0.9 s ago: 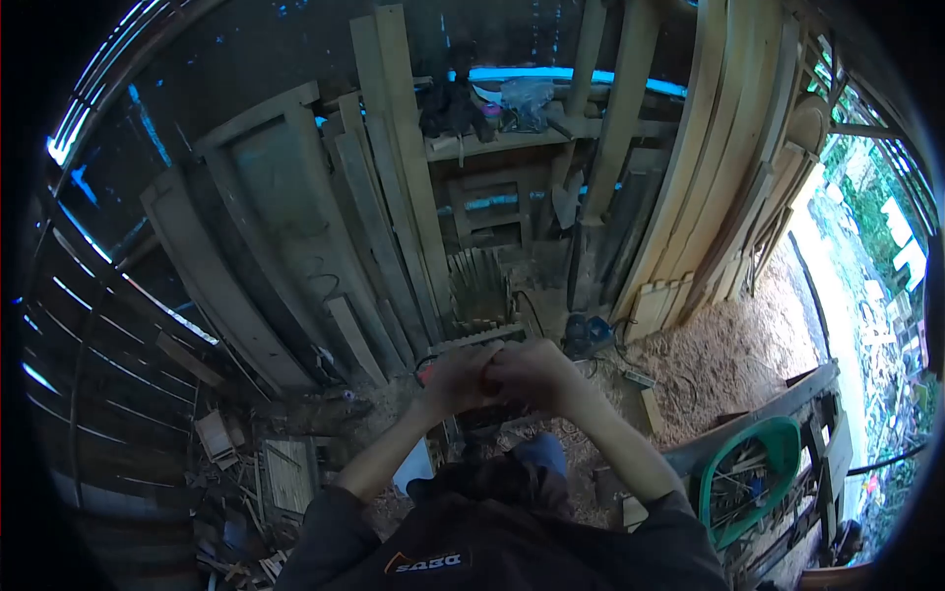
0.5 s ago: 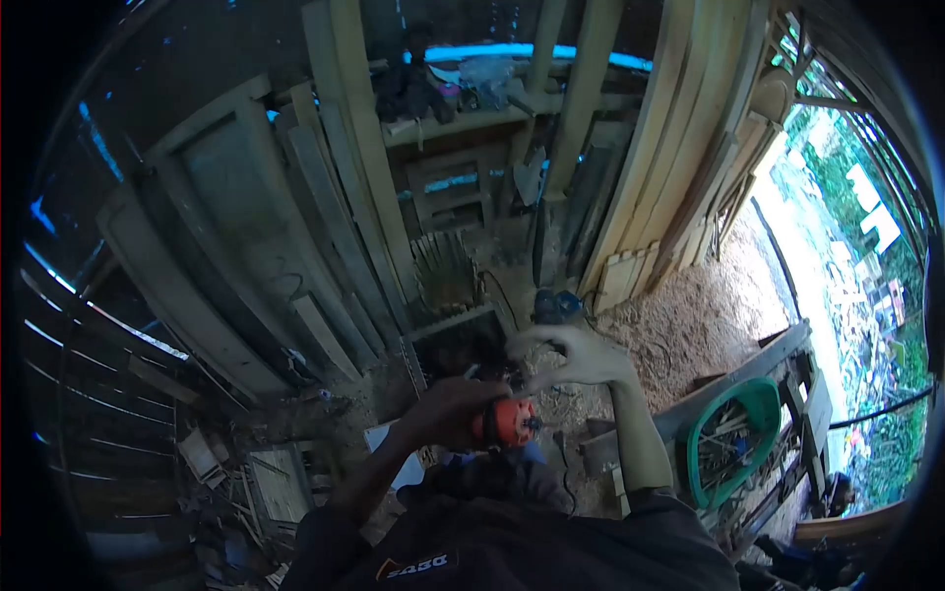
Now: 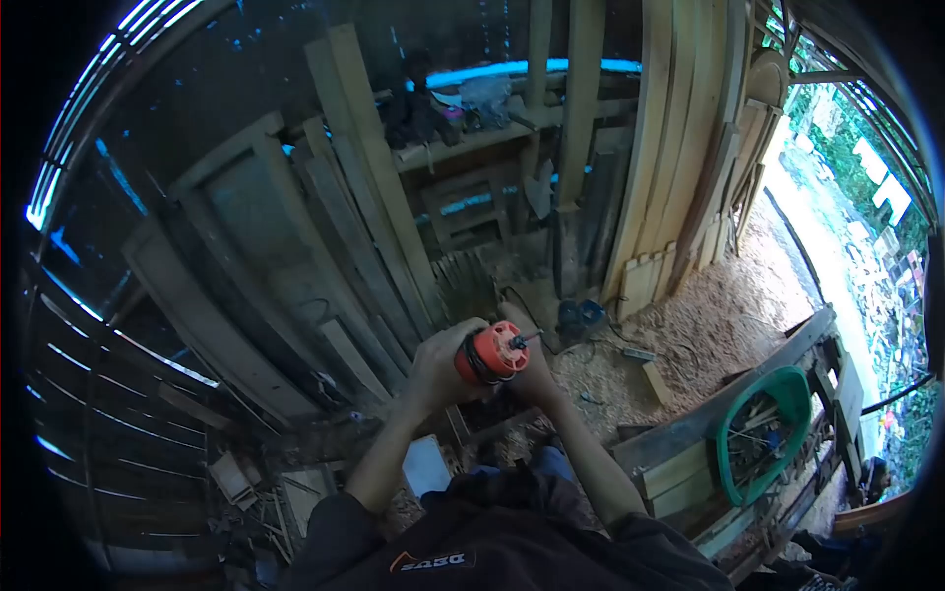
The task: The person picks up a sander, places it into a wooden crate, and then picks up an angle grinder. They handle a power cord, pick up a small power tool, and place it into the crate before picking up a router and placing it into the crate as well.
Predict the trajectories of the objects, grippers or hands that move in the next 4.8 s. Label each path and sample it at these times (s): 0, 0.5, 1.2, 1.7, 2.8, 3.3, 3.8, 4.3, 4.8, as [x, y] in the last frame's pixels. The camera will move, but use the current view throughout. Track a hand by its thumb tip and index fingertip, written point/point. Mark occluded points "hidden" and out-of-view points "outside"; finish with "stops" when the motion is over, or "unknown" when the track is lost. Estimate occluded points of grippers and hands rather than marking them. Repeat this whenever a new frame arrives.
orange corded trim router: [489, 355] [393, 338] [503, 375] [443, 346] [444, 359] [447, 380] [479, 399] [482, 395] [486, 389]
left hand: [492, 383]/[485, 323] [415, 355]/[383, 307] [516, 417]/[501, 341] [455, 367]/[428, 322] [464, 384]/[437, 331] [470, 396]/[447, 349] [493, 422]/[471, 358] [500, 408]/[467, 355] [497, 398]/[473, 369]
right hand: [488, 357]/[502, 314] [477, 387]/[461, 368] [531, 347]/[528, 341] [530, 371]/[522, 353] [513, 369]/[499, 343] [476, 399]/[457, 375] [478, 393]/[482, 352] [498, 378]/[500, 366] [530, 395]/[531, 381]

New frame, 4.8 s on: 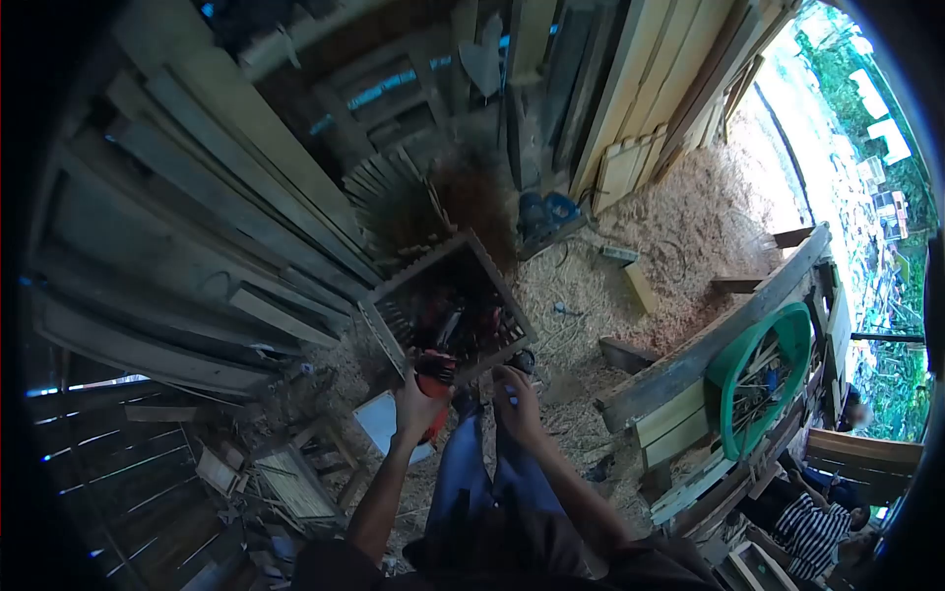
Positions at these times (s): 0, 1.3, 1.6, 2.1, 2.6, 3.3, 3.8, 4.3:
orange corded trim router: [433, 384] [478, 335] stops
blue circular saw: [548, 219] [548, 219] [548, 219] [548, 219] [550, 212] [562, 239] [548, 216] [503, 184]
left hand: [450, 389]/[411, 351] [482, 344]/[477, 330] [493, 326]/[487, 315] [543, 255]/[535, 252] [553, 231]/[548, 229] [544, 244]/[538, 241] [537, 237]/[532, 234] [509, 241]/[505, 238]
right hand: [495, 389]/[494, 366] [517, 341]/[516, 324] [550, 329]/[550, 315] [594, 237]/[597, 223] [569, 213]/[570, 212] [577, 247]/[583, 242] [566, 227]/[573, 214] [518, 207]/[530, 193]

